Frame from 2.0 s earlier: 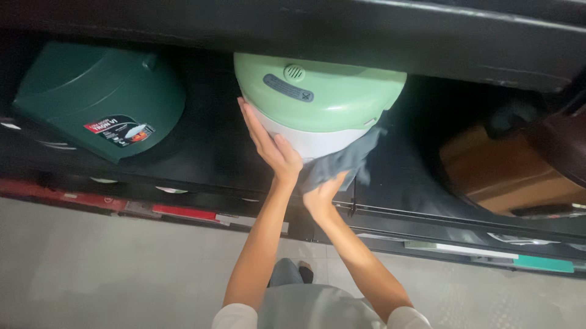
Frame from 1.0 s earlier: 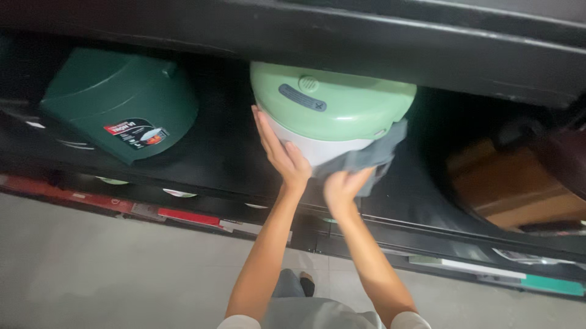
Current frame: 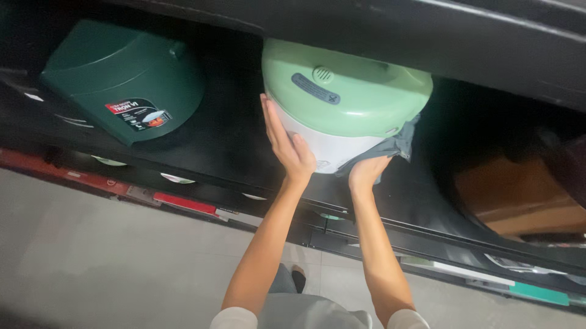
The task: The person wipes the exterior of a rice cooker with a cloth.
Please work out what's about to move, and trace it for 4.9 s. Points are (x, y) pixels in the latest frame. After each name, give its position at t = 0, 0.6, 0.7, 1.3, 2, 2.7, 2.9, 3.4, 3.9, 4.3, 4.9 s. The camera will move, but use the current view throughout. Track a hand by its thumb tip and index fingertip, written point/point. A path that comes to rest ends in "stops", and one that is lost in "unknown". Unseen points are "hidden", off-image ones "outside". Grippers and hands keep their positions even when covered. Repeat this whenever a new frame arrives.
grey cloth: (388, 147) (389, 145) (395, 141) (407, 140) (363, 162) (386, 158) (398, 148) (377, 162) (358, 179) (381, 163) (389, 152)
left hand: (297, 131)/(267, 100) (298, 132)/(268, 102) (297, 132)/(268, 102) (292, 131)/(266, 96) (263, 97)/(267, 70) (294, 134)/(264, 99) stops
right hand: (379, 139)/(386, 127) (386, 141)/(394, 127) (395, 131)/(404, 117) (401, 141)/(410, 126) (338, 165)/(360, 148) (343, 153)/(359, 136) (377, 134)/(396, 125) (349, 164)/(367, 146) (335, 177)/(353, 160) (365, 158)/(397, 154) (376, 138)/(389, 129)

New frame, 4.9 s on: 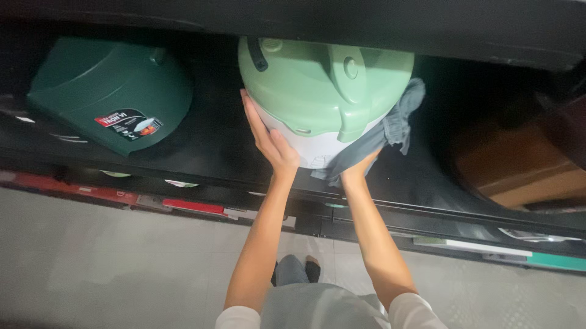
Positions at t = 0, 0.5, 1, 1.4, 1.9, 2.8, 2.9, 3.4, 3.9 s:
light green and white rice cooker: (323, 96) (323, 96) (331, 117) stops
grey cloth: (380, 135) (372, 146) (392, 179) (387, 199) (365, 197) (380, 190) (381, 195) (376, 206) (351, 217)
left hand: (273, 127)/(246, 95) (272, 129)/(244, 96) (289, 139)/(256, 121) (366, 220)/(362, 193) (349, 206)/(356, 194) (346, 203)/(312, 167) (337, 199)/(305, 166) (329, 185)/(328, 183) (337, 190)/(342, 190)
right hand: (365, 123)/(378, 112) (347, 135)/(356, 122) (416, 146)/(398, 133) (412, 170)/(392, 162) (400, 191)/(397, 195) (416, 209)/(430, 179) (412, 210)/(425, 180) (415, 208)/(434, 225) (380, 223)/(374, 203)

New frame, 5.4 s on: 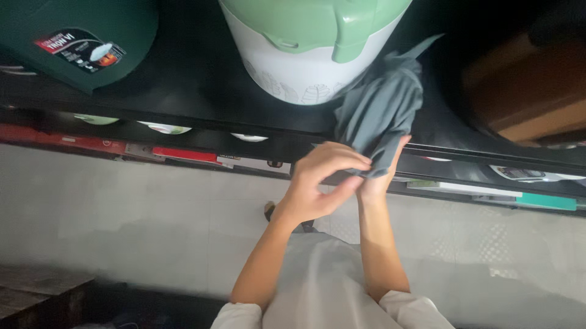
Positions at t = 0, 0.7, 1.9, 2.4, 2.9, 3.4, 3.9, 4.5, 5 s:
light green and white rice cooker: (311, 46) (311, 46) (288, 28) (290, 31) (295, 34) (293, 38) (292, 40) (291, 38) (292, 43)
grey cloth: (381, 110) (376, 68) (383, 57) (365, 85) (366, 87) (382, 69) (384, 70) (368, 90) (357, 101)
left hand: (359, 183)/(366, 171) (243, 68)/(222, 45) (226, 61)/(205, 29) (226, 63)/(206, 31) (230, 62)/(208, 28) stops
right hand: (408, 143)/(388, 118) (366, 76)/(375, 54) (358, 73)/(380, 52) (325, 94)/(360, 76) (350, 91)/(365, 72) (370, 73)/(380, 52) (353, 78)/(376, 57) (334, 97)/(362, 76) (333, 109)/(357, 91)

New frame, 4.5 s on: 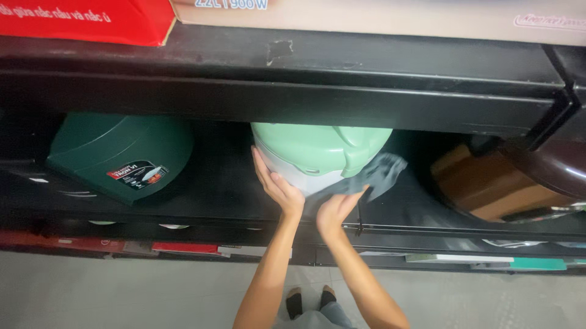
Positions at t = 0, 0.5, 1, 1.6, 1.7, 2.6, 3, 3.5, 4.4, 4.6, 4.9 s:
grey cloth: (370, 179) (361, 185) (373, 167) (382, 159) (376, 165) (377, 169) (368, 180) (374, 169) (386, 157) (376, 167) (370, 176)
right hand: (345, 185)/(363, 169) (343, 193)/(359, 177) (368, 169)/(369, 155) (371, 165)/(373, 150) (367, 167)/(370, 152) (364, 175)/(369, 161) (334, 195)/(351, 178) (364, 176)/(370, 162) (380, 156)/(379, 143) (369, 171)/(372, 158) (350, 191)/(361, 174)

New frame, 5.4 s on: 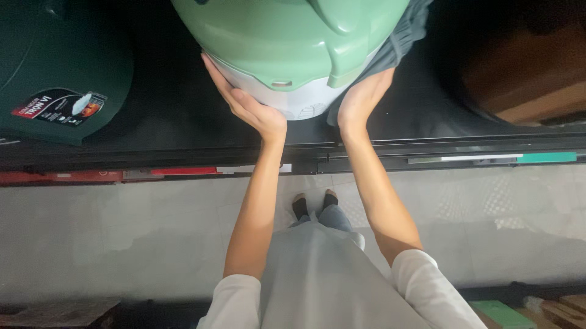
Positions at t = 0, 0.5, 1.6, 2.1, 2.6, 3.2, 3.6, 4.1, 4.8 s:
light green and white rice cooker: (289, 51) (284, 52) (296, 52) (283, 40) (294, 37) (305, 29) (294, 22) (301, 20) (302, 17)
grey cloth: (397, 44) (390, 60) (393, 37) (389, 50) (361, 77) (324, 97) (310, 87) (300, 95) (354, 100)
left hand: (236, 92)/(206, 58) (235, 90)/(205, 55) (247, 93)/(203, 72) outside outside (247, 10)/outside outside outside outside
right hand: (382, 65)/(386, 44) (356, 92)/(376, 64) (377, 56)/(381, 32) (333, 80)/(374, 46) (336, 96)/(365, 72) (297, 122)/(296, 101) (299, 103)/(293, 75) (299, 111)/(275, 93) (356, 113)/(398, 51)

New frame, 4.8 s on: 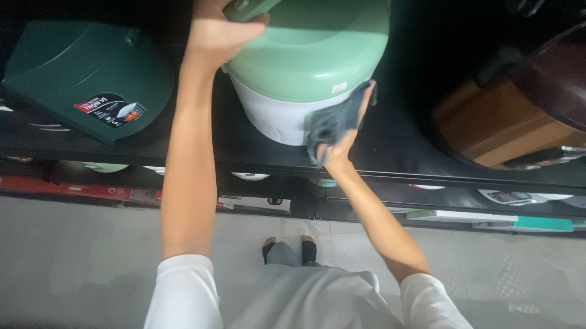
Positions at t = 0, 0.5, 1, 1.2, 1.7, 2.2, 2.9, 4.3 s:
light green and white rice cooker: (304, 64) (308, 64) (307, 65) (309, 66) (308, 66) (288, 63) stops
grey cloth: (335, 122) (286, 129) (282, 135) (275, 113) (295, 147) (367, 152) (381, 115) (380, 137)
left hand: (260, 23)/(255, 4) (263, 20)/(254, 6) (267, 13)/(244, 4) (259, 13)/(246, 1) (259, 14)/(251, 1) (242, 8)/outside (377, 131)/(381, 122) (342, 154)/(343, 130)
right hand: (336, 131)/(369, 89) (283, 142)/(259, 117) (275, 144)/(255, 122) (265, 128)/(251, 100) (296, 162)/(276, 149) (367, 150)/(376, 122) (354, 127)/(366, 97) (355, 141)/(360, 114)

